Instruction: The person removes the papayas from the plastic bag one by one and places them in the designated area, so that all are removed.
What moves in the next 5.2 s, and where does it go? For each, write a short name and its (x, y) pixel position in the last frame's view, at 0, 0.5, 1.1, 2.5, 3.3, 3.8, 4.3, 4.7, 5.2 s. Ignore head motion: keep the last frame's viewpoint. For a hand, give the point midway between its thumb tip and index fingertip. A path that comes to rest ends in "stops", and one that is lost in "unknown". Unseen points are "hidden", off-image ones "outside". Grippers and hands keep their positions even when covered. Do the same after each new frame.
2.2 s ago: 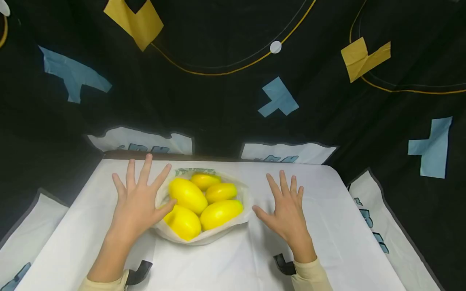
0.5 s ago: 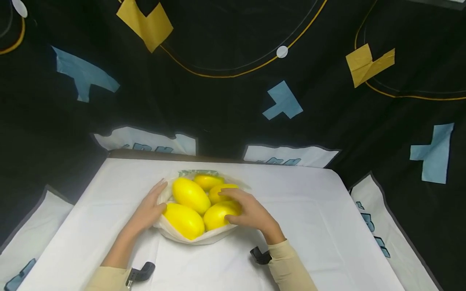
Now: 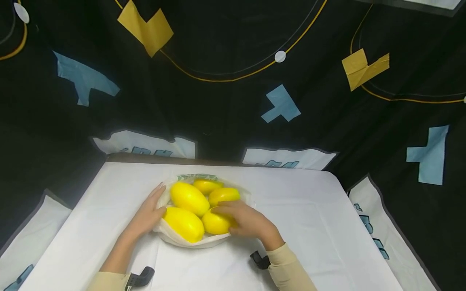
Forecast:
yellow papaya: (220, 221) (218, 219) (222, 205) (264, 178) (269, 189) (267, 187) (255, 185) stops
right hand: (216, 218) (215, 220) (219, 203) (261, 171) (267, 180) (269, 180) (264, 171) (245, 170) (221, 174)

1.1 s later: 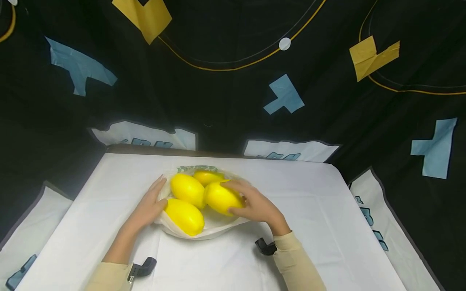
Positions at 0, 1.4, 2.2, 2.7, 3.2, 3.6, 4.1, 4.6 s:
yellow papaya: (224, 199) (266, 172) (271, 182) (269, 181) (257, 179) stops
right hand: (220, 197) (263, 164) (269, 173) (270, 173) (266, 165) (247, 163) (223, 167) (197, 182)

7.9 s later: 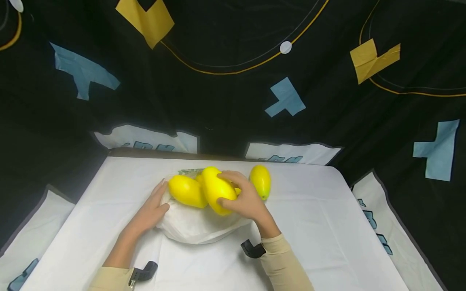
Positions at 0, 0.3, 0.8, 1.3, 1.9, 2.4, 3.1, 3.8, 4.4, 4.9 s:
yellow papaya: (218, 191) (228, 185) (242, 179) (258, 177) (275, 179) (284, 182) (285, 192) stops
right hand: (214, 187) (224, 182) (239, 176) (254, 173) (269, 174) (278, 176) (279, 185) (277, 184) (277, 174) (267, 169)

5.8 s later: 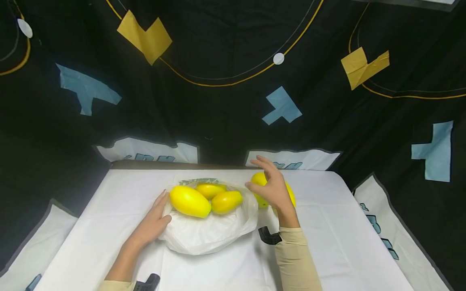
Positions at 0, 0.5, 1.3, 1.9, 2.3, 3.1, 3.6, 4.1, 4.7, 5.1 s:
yellow papaya: (190, 201) (190, 201) (190, 201) (190, 201) (189, 202) (189, 205) (189, 206) (195, 198) (214, 186) (231, 182)
right hand: (243, 172) (228, 173) (204, 176) (187, 187) (180, 194) (180, 204) (182, 203) (190, 195) (210, 184) (226, 179)

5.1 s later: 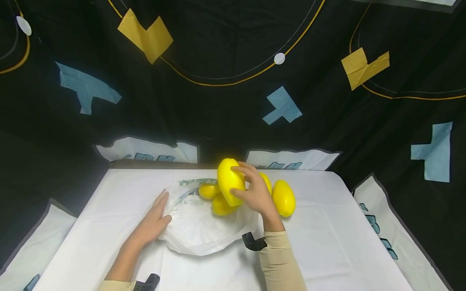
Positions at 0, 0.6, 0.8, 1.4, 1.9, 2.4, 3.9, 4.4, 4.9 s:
yellow papaya: (231, 182) (260, 179) (267, 179) (280, 182) (290, 185) (300, 190) (313, 205) stops
right hand: (227, 178) (255, 175) (262, 175) (275, 178) (284, 180) (295, 185) (307, 198) (307, 194) (304, 180)

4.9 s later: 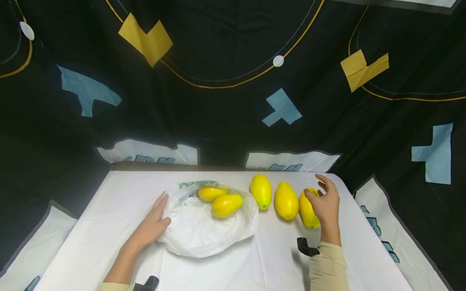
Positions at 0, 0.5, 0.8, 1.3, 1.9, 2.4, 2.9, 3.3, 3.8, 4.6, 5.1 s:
small yellow papaya: (227, 205) (227, 205) (227, 205) (227, 205) (227, 205) (227, 205) (226, 206) (222, 208) (215, 219) (215, 220) (226, 213)
right hand: (304, 182) (281, 176) (269, 174) (250, 177) (230, 183) (222, 190) (218, 197) (217, 202) (209, 210) (208, 214) (220, 207)

